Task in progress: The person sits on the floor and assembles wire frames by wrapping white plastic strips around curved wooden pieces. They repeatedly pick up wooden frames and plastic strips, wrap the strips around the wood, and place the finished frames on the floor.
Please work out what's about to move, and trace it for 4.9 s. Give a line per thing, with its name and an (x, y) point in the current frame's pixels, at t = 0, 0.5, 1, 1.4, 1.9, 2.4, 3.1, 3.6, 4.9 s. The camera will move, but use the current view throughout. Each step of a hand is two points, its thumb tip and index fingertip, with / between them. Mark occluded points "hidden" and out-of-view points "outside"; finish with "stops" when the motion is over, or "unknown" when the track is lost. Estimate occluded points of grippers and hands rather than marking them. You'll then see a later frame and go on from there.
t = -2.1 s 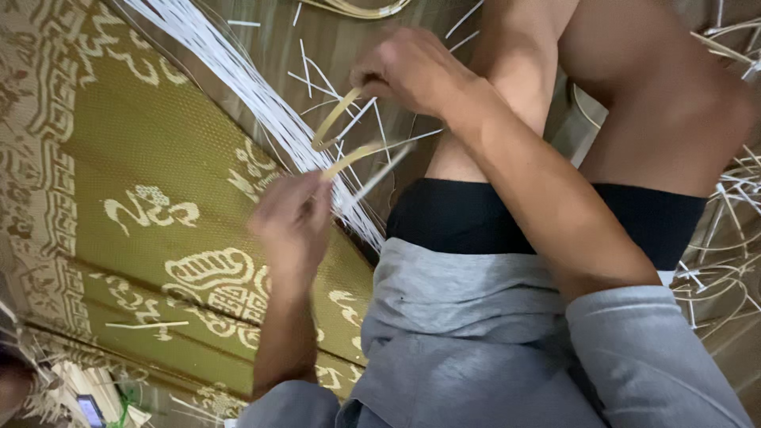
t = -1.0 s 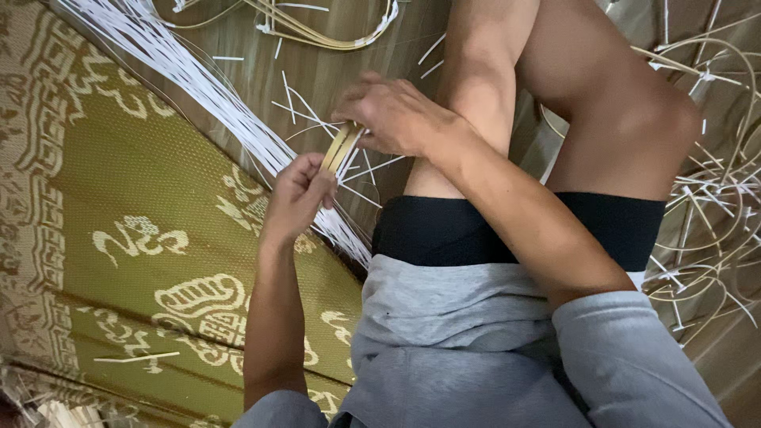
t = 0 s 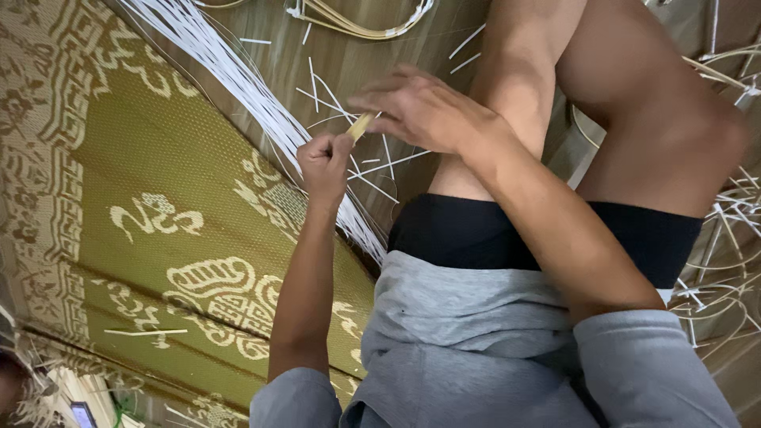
bunch of curved wooden frames with white crossbars: (359, 127) (358, 123) (360, 123) (362, 130) (365, 138) (371, 139) (381, 141) stops
left hand: (347, 135)/(345, 157) (345, 135)/(343, 154) (349, 134)/(346, 155) (354, 134)/(349, 154) (352, 142)/(355, 157) (365, 143)/(366, 154) (371, 151)/(373, 164) (374, 154)/(372, 158) (370, 161)/(375, 169)
right hand: (371, 131)/(353, 103) (377, 114)/(365, 97) (374, 118)/(363, 100) (373, 138)/(352, 109) (377, 145)/(361, 125) (380, 147)/(366, 131) (395, 145)/(374, 129) stops

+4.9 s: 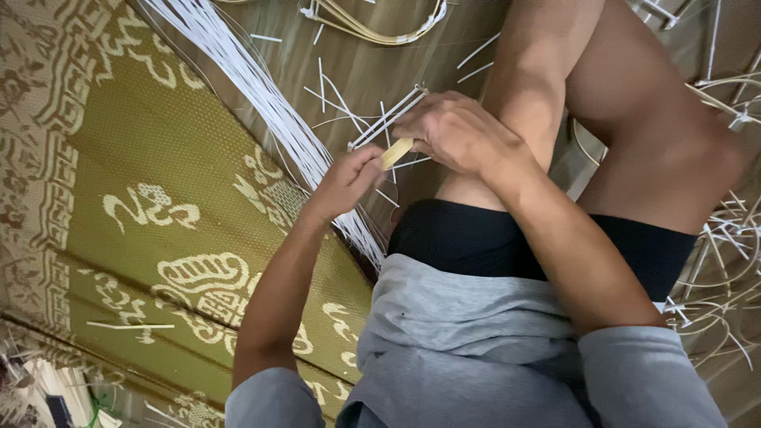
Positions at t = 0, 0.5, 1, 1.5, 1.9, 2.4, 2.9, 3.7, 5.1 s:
bunch of curved wooden frames with white crossbars: (395, 149) (382, 154) (387, 147) (382, 122) (390, 136) (394, 131) (394, 131) (468, 140) (494, 99)
left hand: (381, 164)/(385, 173) (357, 170)/(358, 173) (368, 165)/(373, 169) (365, 130)/(370, 145) (374, 144)/(376, 162) (383, 135)/(385, 152) (378, 134)/(386, 147) (328, 141)/(362, 133) (372, 122)/(384, 121)
right hand: (409, 145)/(393, 133) (411, 143)/(391, 123) (406, 142)/(388, 128) (399, 121)/(383, 104) (406, 140)/(388, 124) (404, 146)/(387, 125) (392, 123)/(396, 118) (663, 128)/(661, 100) (668, 164)/(666, 151)

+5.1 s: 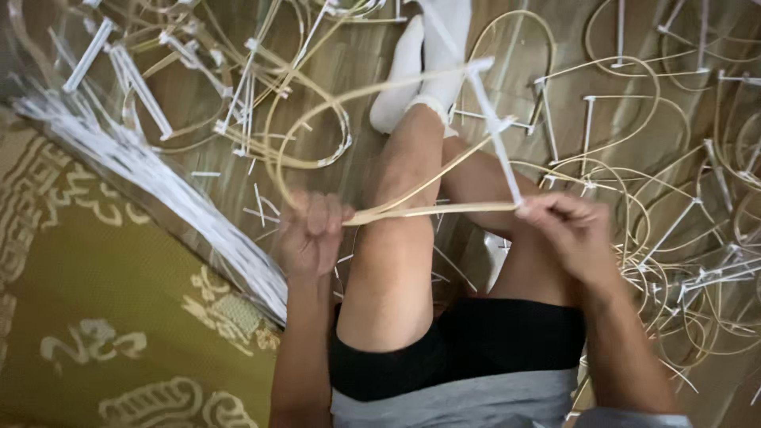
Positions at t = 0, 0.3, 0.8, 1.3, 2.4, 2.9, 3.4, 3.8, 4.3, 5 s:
bunch of curved wooden frames with white crossbars: (386, 178) (395, 173) (385, 190) (280, 200) (338, 232) (342, 236) (337, 233) stops
left hand: (297, 207)/(307, 205) (306, 208)/(312, 206) (284, 219)/(292, 228) (245, 286)/(265, 284) (319, 225)/(324, 237) (328, 230)/(329, 242) (328, 233)/(329, 238) (333, 233)/(336, 246) stops
right hand: (521, 205)/(516, 196) (536, 174)/(534, 170) (532, 142)/(541, 120) (320, 224)/(281, 201) (355, 247)/(334, 234) (356, 253)/(337, 239) (350, 245)/(332, 233) (350, 254)/(330, 242) (351, 251)/(332, 238) (342, 254)/(327, 236)

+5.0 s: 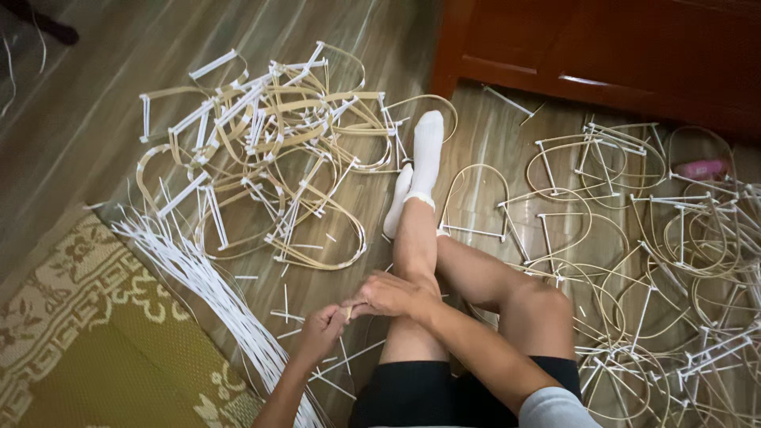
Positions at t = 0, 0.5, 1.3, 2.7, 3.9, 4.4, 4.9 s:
bunch of curved wooden frames with white crossbars: (347, 313) (343, 318) (178, 393) (216, 368) (207, 370) (211, 315) (401, 339)
long white plastic strip: hidden hidden hidden (263, 351) (230, 274) (412, 297) (408, 339)
left hand: (344, 314)/(347, 325) (338, 321)/(340, 330) (188, 424)/outside (218, 403)/(236, 406) (199, 411)/(207, 409) (150, 415)/(179, 412) (366, 377)/(366, 402)
right hand: (353, 319)/(342, 308) (347, 331)/(331, 305) (268, 363)/(270, 358) (253, 342)/(251, 339) (234, 285)/(231, 291) (411, 215)/(410, 230) (391, 407)/(393, 411)

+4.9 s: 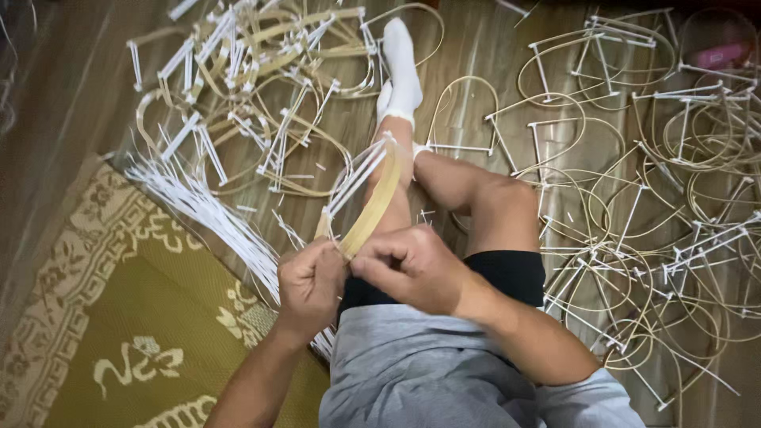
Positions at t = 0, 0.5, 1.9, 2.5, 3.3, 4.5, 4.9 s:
bunch of curved wooden frames with white crossbars: (369, 208) (286, 165) (421, 223) (410, 231) (404, 238) (411, 237) (417, 237)
long white plastic strip: (375, 207) (384, 247) (547, 289) (402, 259) (416, 247) (397, 266) (400, 257)
left hand: (338, 243)/(344, 269) (263, 197)/(277, 226) (392, 249)/(385, 265) (373, 250)/(369, 264) (379, 250)/(374, 268) (382, 248)/(377, 264) (384, 244)/(377, 258)
right hand: (361, 264)/(366, 271) (486, 289)/(480, 291) (408, 269)/(408, 282) (417, 268)/(412, 271) (406, 269)/(405, 219) (413, 267)/(408, 292) (411, 262)/(408, 281)

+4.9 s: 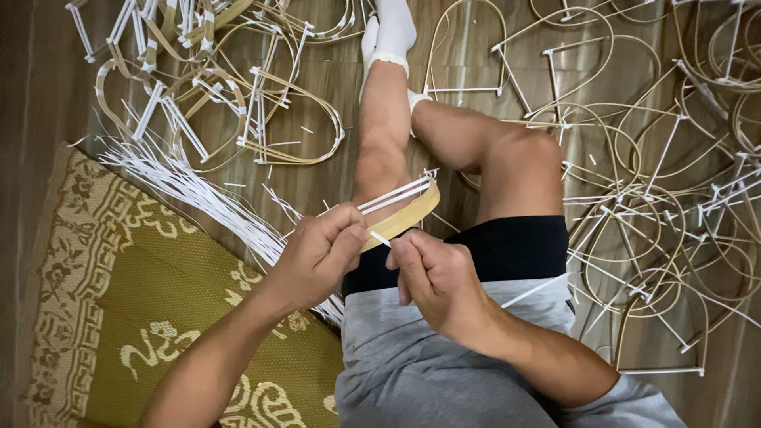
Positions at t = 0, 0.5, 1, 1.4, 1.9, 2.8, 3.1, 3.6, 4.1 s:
bunch of curved wooden frames with white crossbars: (402, 214) (402, 215) (411, 208) (441, 248) (441, 227) (415, 206) (407, 200) (391, 201) (413, 201)
long white plastic strip: (383, 240) (380, 247) (372, 239) (378, 231) (368, 205) (379, 211) (408, 215) (430, 189) (455, 186)
left hand: (363, 227)/(357, 243) (363, 231)/(356, 250) (350, 224)/(351, 244) (361, 254)/(364, 273) (369, 229)/(372, 251) (397, 246)/(410, 226) (364, 211)/(372, 225) (368, 229)/(369, 239) (369, 235)/(369, 249)
right hand: (396, 246)/(395, 267) (391, 253)/(390, 263) (386, 246)/(380, 253) (381, 210)/(373, 211) (362, 190)/(352, 177) (386, 264)/(380, 254) (392, 277)/(387, 270) (398, 286)/(393, 282) (397, 272)/(390, 267)

